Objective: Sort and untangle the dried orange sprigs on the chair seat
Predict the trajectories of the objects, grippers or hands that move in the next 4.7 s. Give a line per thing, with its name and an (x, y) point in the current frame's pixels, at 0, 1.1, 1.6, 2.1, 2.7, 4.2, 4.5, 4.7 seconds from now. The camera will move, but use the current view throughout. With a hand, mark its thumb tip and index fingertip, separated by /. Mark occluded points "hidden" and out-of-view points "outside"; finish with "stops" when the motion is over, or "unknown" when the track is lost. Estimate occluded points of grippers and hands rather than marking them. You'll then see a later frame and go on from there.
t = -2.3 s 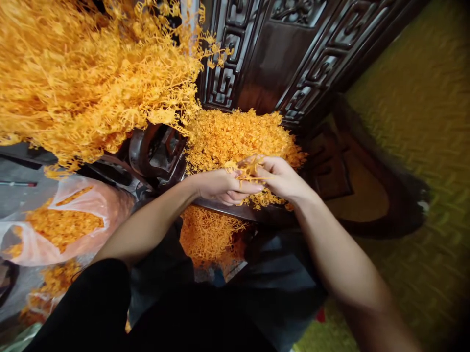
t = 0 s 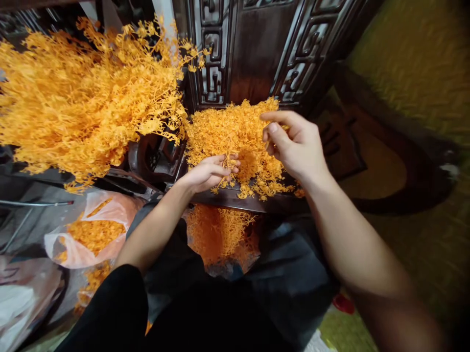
dried orange sprig: (229, 164) (232, 239) hidden hidden hidden hidden hidden hidden
dried orange sprig: hidden hidden hidden hidden hidden outside (214, 34) (239, 124)
left hand: (234, 175)/(239, 160) (214, 236)/(223, 234) (219, 228)/(221, 221) (220, 202)/(218, 197) (155, 152)/(167, 139) (137, 112)/(109, 90) (102, 77)/(110, 54) (245, 144)/(239, 127)
right hand: (268, 126)/(263, 124) (308, 116)/(309, 126) unknown

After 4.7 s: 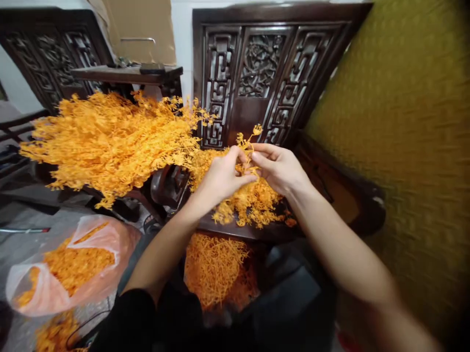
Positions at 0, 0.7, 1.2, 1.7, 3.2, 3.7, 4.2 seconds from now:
dried orange sprig: (248, 161) (262, 184) (262, 189) (258, 198) (252, 192) (252, 181) (256, 184)
left hand: (252, 174)/(247, 163) (254, 175)/(258, 174) (251, 182)/(253, 172) (257, 185)/(254, 181) (241, 191)/(235, 193) (224, 180)/(227, 176) (226, 196)/(224, 194)
right hand: (251, 156)/(251, 149) (267, 176)/(279, 176) (263, 187)/(261, 175) (253, 181)/(256, 183) (258, 201)/(264, 202) (271, 180)/(269, 177) (275, 187)/(278, 188)

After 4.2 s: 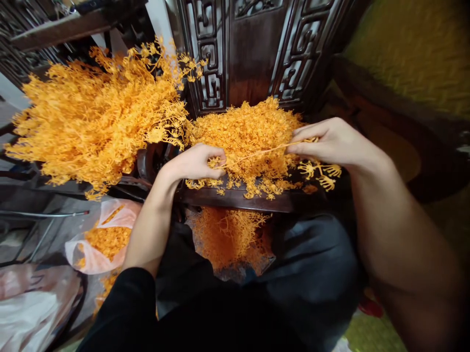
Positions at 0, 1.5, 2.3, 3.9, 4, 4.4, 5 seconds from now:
dried orange sprig: (257, 153) (232, 170) (264, 203) (254, 159) (246, 163) (241, 150) (247, 145)
left hand: (220, 173)/(217, 171) (220, 119)/(222, 132) (247, 184)/(253, 177) unknown
right hand: (284, 152)/(289, 152) (228, 169)/(238, 173) (253, 190)/(259, 190) (270, 122)/(274, 120) (283, 119)/(289, 115) (252, 123)/(258, 110) (247, 103)/(249, 126)

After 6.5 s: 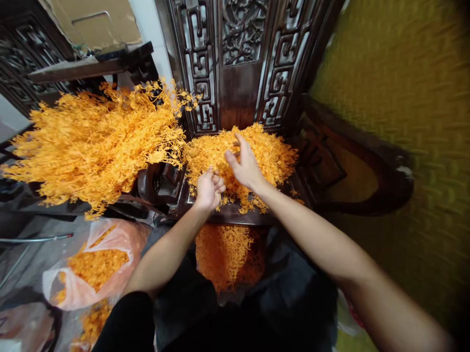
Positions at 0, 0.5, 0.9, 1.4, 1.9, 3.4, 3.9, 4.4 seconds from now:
dried orange sprig: (225, 170) (233, 182) (222, 171) (223, 176) (219, 175) (218, 172) (231, 169) (228, 168)
left hand: (215, 164)/(217, 174) (223, 176)/(221, 192) (215, 178)/(213, 185) (213, 179)/(210, 186) (211, 177)/(210, 179) (215, 164)/(214, 172) (230, 175)/(229, 182) (220, 166)/(216, 179)
right hand: (231, 147)/(233, 133) (264, 118)/(256, 134) (234, 140)/(231, 158) (267, 116)/(257, 134) (258, 133)/(245, 136) (220, 156)/(222, 143) (230, 134)/(237, 151) (250, 129)/(245, 137)

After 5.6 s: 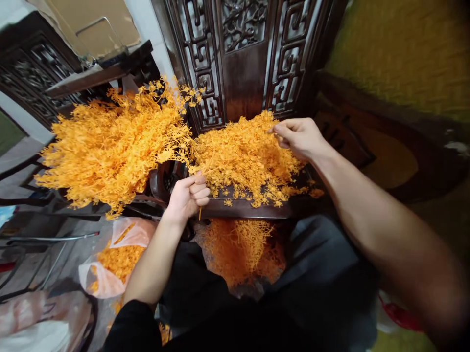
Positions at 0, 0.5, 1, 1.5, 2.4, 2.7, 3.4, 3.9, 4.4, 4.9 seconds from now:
dried orange sprig: (209, 168) (228, 160) (233, 165) (224, 171) (236, 177) (233, 176) (224, 181) (235, 183) (244, 186) (221, 184)
left hand: (207, 174)/(199, 182) (212, 164)/(208, 174) (222, 171)/(217, 179) (214, 174)/(208, 187) (230, 182)/(225, 199) (223, 180)/(220, 197) (221, 183)/(216, 197) (232, 183)/(227, 198) (237, 186)/(229, 203) (217, 179)/(216, 196)
right hand: (264, 130)/(261, 137) (249, 133)/(244, 130) (247, 155)/(253, 159) (261, 134)/(261, 132) (251, 130)/(252, 132) (256, 150)/(246, 150) (283, 119)/(273, 131) (230, 195)/(219, 169) (231, 170)/(243, 174) unknown

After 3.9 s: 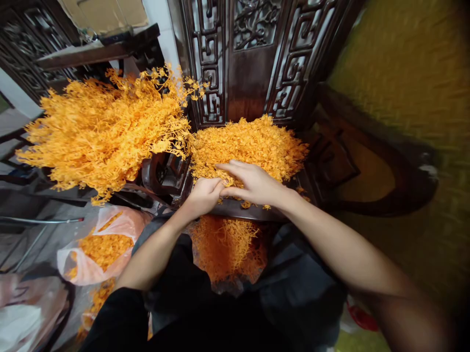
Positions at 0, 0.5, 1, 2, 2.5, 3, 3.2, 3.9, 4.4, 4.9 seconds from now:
dried orange sprig: (228, 181) (235, 185) (214, 181) (229, 171) (229, 173) (221, 175) (212, 180) (225, 236) hidden hidden
left hand: (225, 182)/(218, 196) (229, 185)/(219, 200) (210, 176)/(208, 192) (207, 164)/(203, 182) (219, 177)/(225, 184) (221, 177)/(224, 169) (213, 181)/(215, 181) (217, 244)/(219, 234) (214, 221)/(212, 216) (225, 187)/(224, 188)
right hand: (221, 192)/(214, 166) (225, 168)/(236, 173) unknown

